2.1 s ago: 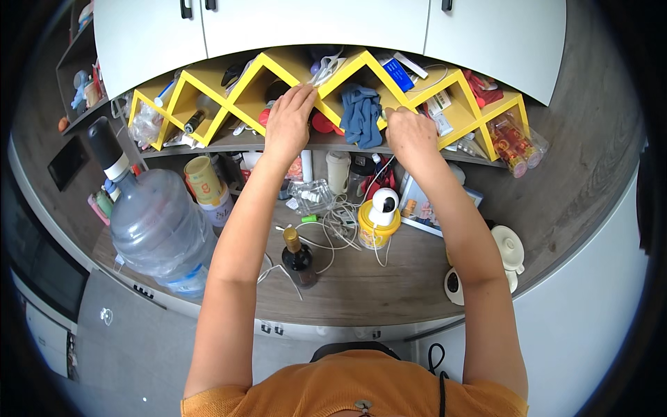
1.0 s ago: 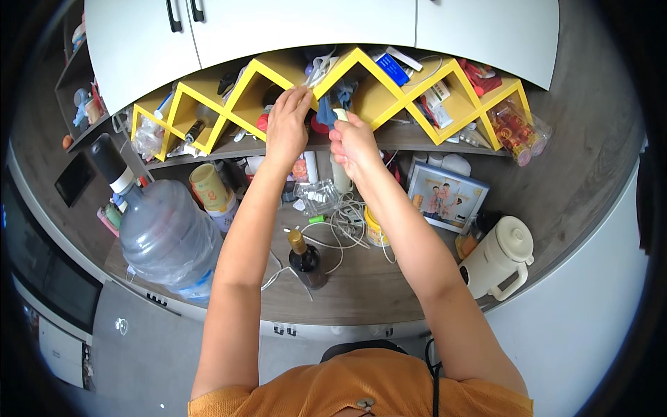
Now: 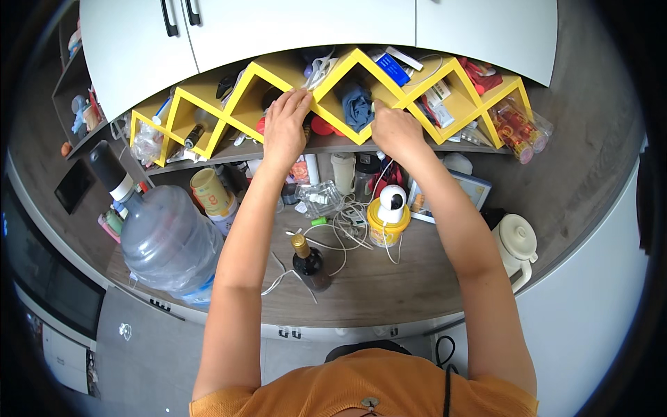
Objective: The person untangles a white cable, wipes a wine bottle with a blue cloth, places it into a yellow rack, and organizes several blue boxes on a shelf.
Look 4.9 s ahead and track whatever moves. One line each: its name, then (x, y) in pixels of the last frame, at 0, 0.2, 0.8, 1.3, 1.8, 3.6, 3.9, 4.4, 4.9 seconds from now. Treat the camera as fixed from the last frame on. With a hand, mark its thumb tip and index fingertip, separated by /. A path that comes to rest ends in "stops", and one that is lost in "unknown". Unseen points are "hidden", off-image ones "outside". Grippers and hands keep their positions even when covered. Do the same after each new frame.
blue cloth: (356, 106) (353, 105) (357, 105) (359, 108) (354, 101) (352, 118) (349, 129) (347, 132) (358, 107)
knife with pale green handle: (373, 106) (375, 108) (383, 115) (389, 121) hidden hidden (365, 124) hidden hidden
right hand: (380, 122)/(380, 115) (362, 110)/(363, 108) (370, 112)/(366, 110) (404, 125)/(392, 114) (366, 109)/(367, 109) (367, 116)/(368, 113) (378, 138)/(370, 123) (372, 146)/(368, 124) (369, 131)/(367, 119)

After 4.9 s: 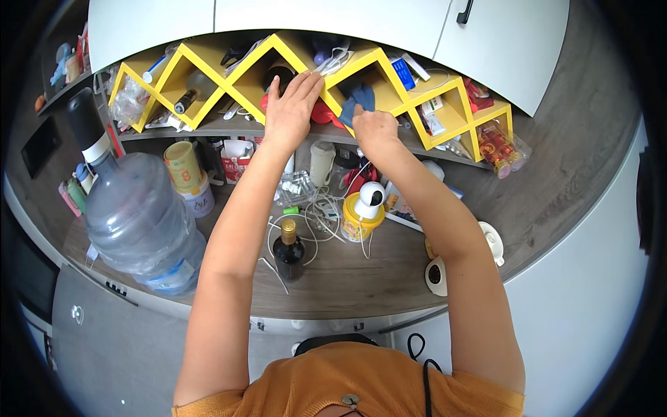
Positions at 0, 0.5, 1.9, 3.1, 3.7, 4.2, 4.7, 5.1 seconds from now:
blue cloth: (357, 102) (381, 103) (354, 92) (355, 126) (357, 134) (375, 200) (395, 273) (384, 276)
knife with pale green handle: hidden hidden hidden (373, 117) (387, 154) (416, 219) (428, 260) hidden
left hand: (301, 106)/(320, 79) (305, 105)/(324, 79) (300, 106)/(319, 80) (299, 108)/(318, 79) (340, 134)/(334, 125) (367, 188)/(365, 184) (387, 254)/(392, 245) (326, 287)/(328, 277)
right hand: (364, 127)/(363, 115) (403, 130)/(398, 111) (360, 114)/(358, 114) (379, 126)/(368, 109) (389, 171)/(386, 145) (422, 234)/(417, 206) (434, 270)/(431, 253) (406, 277)/(412, 255)

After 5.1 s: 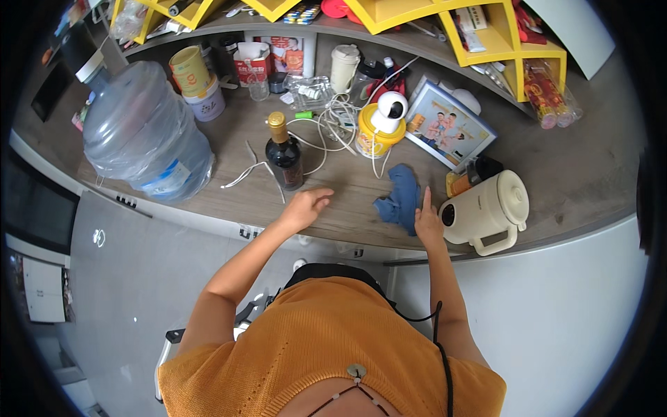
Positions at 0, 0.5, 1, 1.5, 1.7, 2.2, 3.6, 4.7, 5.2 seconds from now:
dark wine bottle with gold top: (283, 154) (283, 154) (283, 154) (298, 163) (323, 178) (339, 186) (392, 31) outside outside
left hand: (326, 201)/(330, 192) (274, 199)/(275, 192) (274, 194)/(275, 189) (286, 184)/(295, 194) (294, 186)/(304, 197) (306, 177)/(315, 184) (373, 34)/(368, 17) (366, 21)/(360, 16) (357, 12)/(355, 9)
right hand: (418, 211)/(430, 188) (408, 198)/(412, 180) (281, 136)/(286, 109) (313, 145)/(324, 136) (354, 175)/(353, 163) (374, 227)/(381, 225) (413, 106)/(396, 102) (408, 16)/(381, 26) (389, 38)/(405, 46)

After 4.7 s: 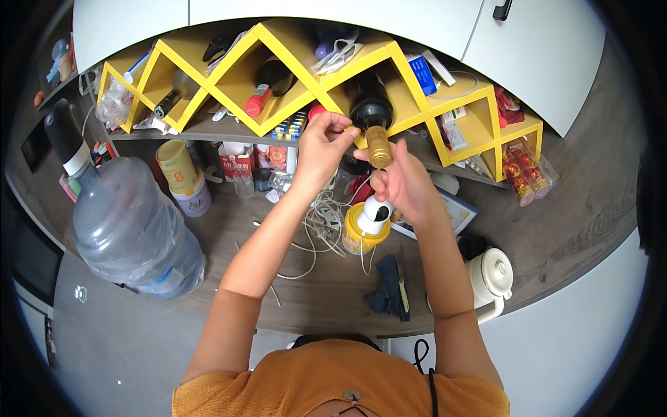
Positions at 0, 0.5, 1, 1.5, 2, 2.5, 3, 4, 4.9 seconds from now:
dark wine bottle with gold top: (371, 111) (376, 106) (375, 88) (381, 88) stops
dark blue box: (421, 75) (421, 75) (421, 75) (421, 75) (421, 75) (421, 75) (421, 75) (421, 75) (432, 84)
left hand: (353, 131)/(347, 126) (344, 122)/(342, 118) (344, 123)/(341, 118) (345, 131)/(343, 125) (332, 171)/(328, 165) (368, 138)/(363, 130) (395, 97)/(394, 87) (386, 94)/(386, 84) (390, 80)/(390, 72)
right hand: (398, 137)/(370, 143) (378, 158)/(394, 164) (370, 126)/(385, 134) (369, 125)/(384, 132) (409, 174)/(418, 180) (445, 148)/(454, 154) (441, 100)/(447, 86) (421, 87)/(432, 84) (413, 103)/(436, 91)

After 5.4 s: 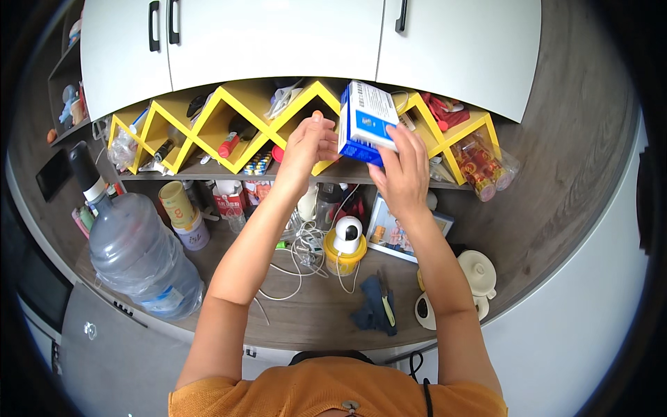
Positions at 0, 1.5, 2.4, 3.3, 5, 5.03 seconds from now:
dark blue box: (351, 144) (294, 302) (280, 307) stops
white and blue box: (372, 117) (322, 318) stops
white cable: (387, 102) (387, 102) (382, 108) (378, 144) (270, 293) (271, 291)
left hand: (317, 113)/(333, 126) (293, 307)/(277, 295) (322, 225)/(319, 212) (346, 204)/(356, 200) (288, 222)/(284, 217) (295, 216)/(291, 211)
right hand: (376, 165)/(381, 147) (349, 321)/(347, 315) (395, 127)/(398, 115) (422, 201)/(429, 197) (392, 202)/(393, 195) (391, 195)/(392, 187)

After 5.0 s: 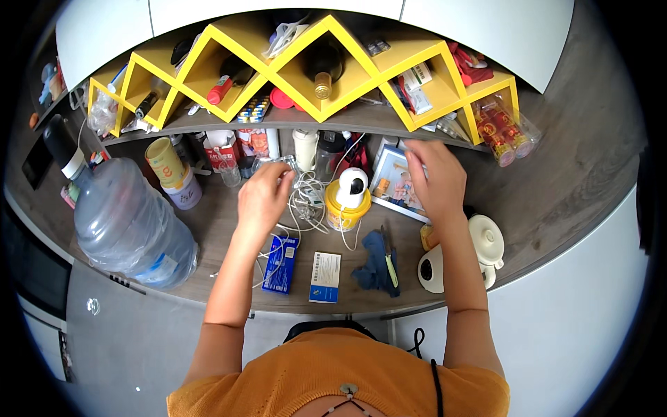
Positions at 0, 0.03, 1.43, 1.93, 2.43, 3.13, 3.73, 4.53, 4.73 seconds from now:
blue cloth: (374, 264) (374, 264) (374, 264) (374, 264) (374, 264) (374, 264) (374, 264) (377, 267) (387, 272)
white cable: (269, 253) (270, 251) (247, 256) stops
silver pill blister pack: (377, 47) (377, 47) (379, 79) (315, 240) (236, 273) (213, 251) stops
left hand: (289, 175)/(284, 169) (297, 168)/(292, 162) (308, 143)/(308, 133) (296, 233)/(299, 234) (227, 282)/(229, 281) (234, 270)/(233, 267) (292, 285)/(287, 278) (341, 296)/(316, 272) (332, 298)/(313, 271)
right hand: (410, 156)/(411, 148) (410, 148)/(412, 139) (411, 116)/(408, 99) (352, 253)/(342, 246) (342, 294)/(335, 285) (355, 293)/(349, 285) (371, 283)/(373, 260) (384, 261)/(385, 250) (397, 250)/(400, 240)

